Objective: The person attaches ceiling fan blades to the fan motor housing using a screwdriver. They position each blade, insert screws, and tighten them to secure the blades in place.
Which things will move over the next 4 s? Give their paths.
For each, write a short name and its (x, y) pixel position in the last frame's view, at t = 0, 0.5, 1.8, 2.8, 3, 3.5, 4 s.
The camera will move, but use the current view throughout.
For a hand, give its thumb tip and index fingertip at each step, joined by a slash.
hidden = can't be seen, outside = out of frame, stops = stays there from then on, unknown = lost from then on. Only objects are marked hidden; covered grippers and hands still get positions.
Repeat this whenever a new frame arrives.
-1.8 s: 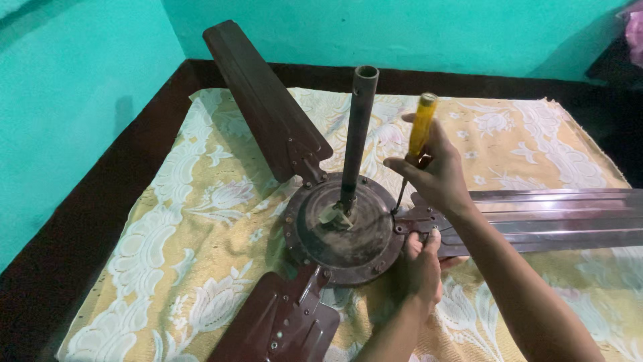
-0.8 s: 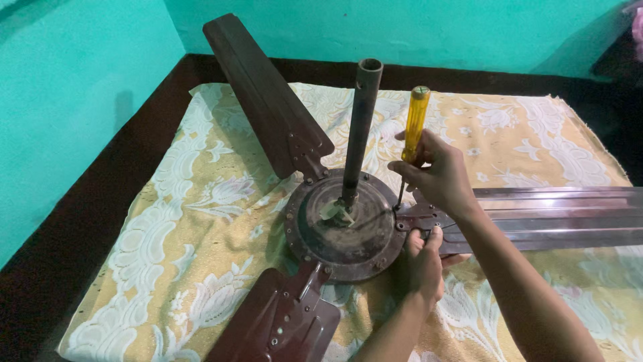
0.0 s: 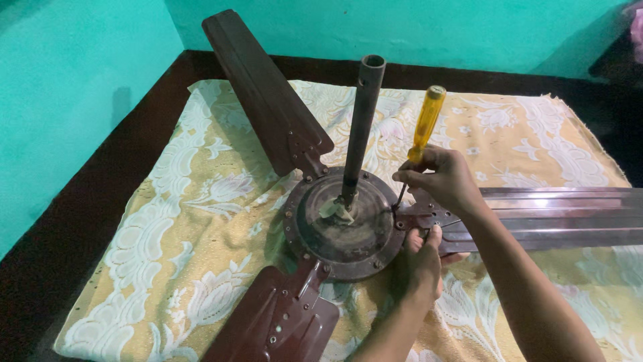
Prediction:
yellow-handled screwdriver: (417, 149) (394, 154) (409, 151) (526, 161) (494, 173) (402, 205) (395, 185)
left hand: (435, 224)/(435, 222) (434, 225)/(432, 221) (433, 226)/(437, 221) (437, 223)/(438, 220) (442, 228)/(440, 232) (403, 205)/(409, 201) (409, 188)/(400, 175)
right hand: (399, 174)/(402, 169) (393, 182)/(398, 177) (400, 184)/(398, 180) (493, 181)/(483, 181) (499, 214)/(487, 203) (477, 264)/(475, 241) (423, 266)/(418, 260)

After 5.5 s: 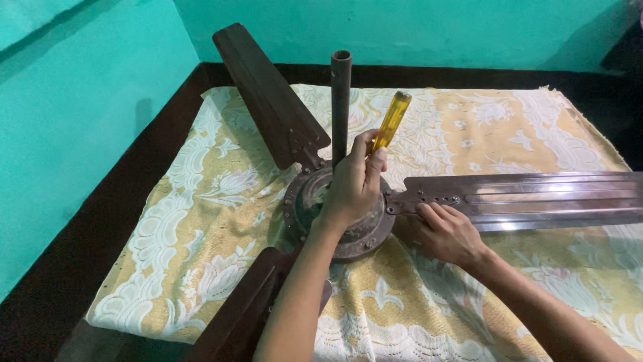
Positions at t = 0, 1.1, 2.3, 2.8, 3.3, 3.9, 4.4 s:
yellow-handled screwdriver: (381, 144) (375, 139) (380, 141) (382, 142) (400, 134) (430, 137) (427, 142)
left hand: (382, 149)/(381, 133) (378, 139)/(374, 124) (387, 142)/(382, 127) (389, 143)/(384, 127) (402, 142)/(404, 123) (422, 151)/(425, 121) (422, 154)/(423, 126)
right hand: (416, 239)/(413, 220) (394, 212)/(385, 205) (388, 210)/(396, 208) (395, 211)/(389, 206) (403, 175)/(396, 157) (430, 142)/(426, 121) (427, 144)/(423, 126)

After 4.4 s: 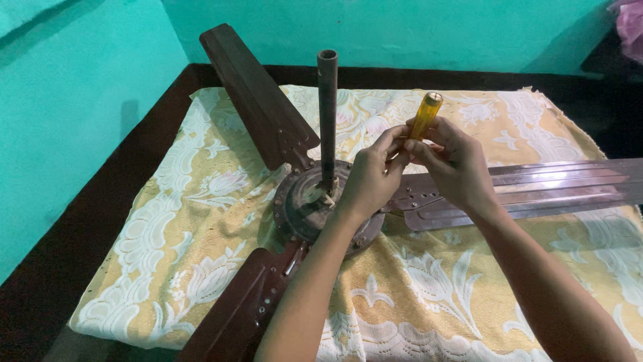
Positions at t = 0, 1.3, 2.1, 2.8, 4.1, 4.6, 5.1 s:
yellow-handled screwdriver: (413, 141) (411, 139) (401, 154) (394, 149) (397, 147) (399, 146) (391, 150)
left hand: (408, 153)/(409, 125) (405, 152)/(408, 124) (404, 164)/(390, 123) (413, 124)/(397, 115) (421, 130)/(401, 103) (429, 132)/(400, 102) (419, 129)/(392, 106)
right hand: (413, 143)/(409, 125) (412, 143)/(407, 124) (401, 151)/(410, 138) (397, 151)/(396, 116) (388, 155)/(393, 142) (393, 162)/(395, 144) (388, 177)/(386, 174)

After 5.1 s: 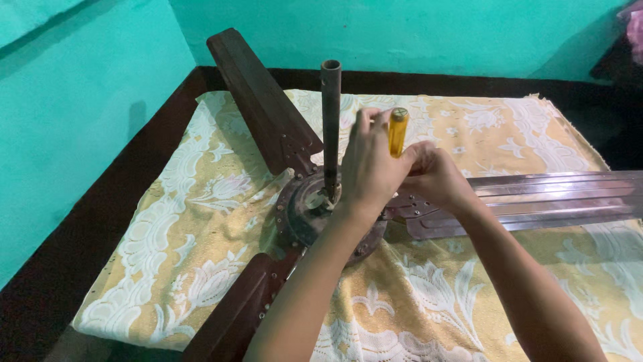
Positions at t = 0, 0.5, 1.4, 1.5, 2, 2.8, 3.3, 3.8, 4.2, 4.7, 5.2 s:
left hand: (423, 136)/(397, 113) (424, 134)/(400, 103) (416, 133)/(405, 95) (421, 133)/(404, 90) (429, 141)/(410, 105) (433, 145)/(411, 102) (422, 140)/(405, 109) (425, 148)/(407, 111) (386, 193)/(384, 153) (380, 248)/(370, 184) (380, 249)/(370, 186)
right hand: (392, 183)/(390, 180) (396, 184)/(393, 179) (391, 187)/(388, 181) (391, 185)/(390, 178) (392, 188)/(394, 182) (391, 190)/(395, 183) (390, 191)/(387, 181) (400, 170)/(390, 155) (391, 119)/(385, 117) (393, 113)/(408, 144) (387, 118)/(396, 151)

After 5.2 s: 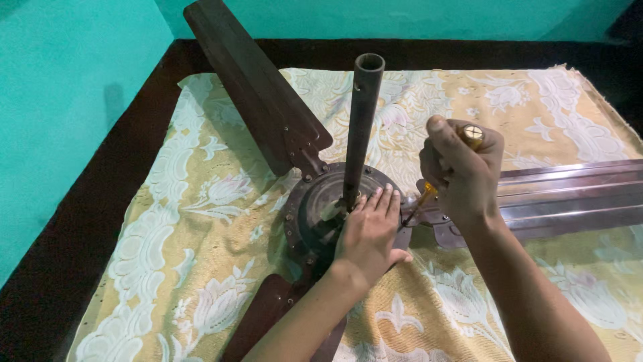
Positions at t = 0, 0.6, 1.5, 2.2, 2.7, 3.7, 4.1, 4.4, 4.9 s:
yellow-handled screwdriver: (438, 178) (462, 170) (441, 165) (447, 158) (432, 161) (421, 143) (417, 140) (412, 136) (407, 138)
left hand: (407, 264)/(394, 190) (408, 264)/(395, 195) (411, 263)/(394, 200) (382, 213)/(395, 169) (434, 176)/(430, 164) (304, 165)/(311, 170) (312, 165)/(320, 160) (315, 168)/(324, 161) (315, 172)/(325, 165)
right hand: (436, 122)/(446, 165) (490, 121)/(504, 163) (472, 147)/(481, 154) (469, 141)/(477, 138) (432, 136)/(447, 147) (430, 87)/(445, 123) (426, 109)/(443, 124) (417, 111)/(436, 117) (410, 85)/(403, 104)

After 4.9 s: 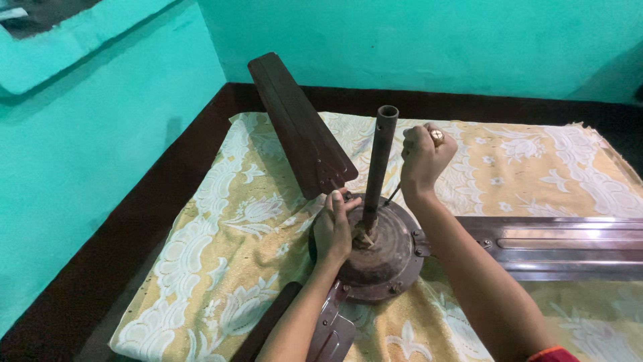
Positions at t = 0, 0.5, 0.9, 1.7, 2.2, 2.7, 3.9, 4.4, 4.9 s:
yellow-handled screwdriver: (413, 170) (394, 161) (370, 160) (366, 157) (367, 156) (363, 153) (363, 153) (363, 157) (349, 163)
left hand: (336, 193)/(345, 190) (290, 195)/(302, 190) (304, 190)/(318, 187) (311, 191)/(319, 188) (314, 189)/(319, 186) (311, 192)/(315, 186) (315, 187)/(306, 181) (312, 187)/(305, 184) (302, 187)/(316, 190)
right hand: (415, 129)/(410, 143) (419, 113)/(417, 119) (383, 120)/(383, 139) (372, 120)/(383, 135) (372, 119)/(387, 134) (366, 123)/(379, 132) (369, 120)/(383, 130) (365, 122)/(380, 133) (358, 131)/(371, 140)

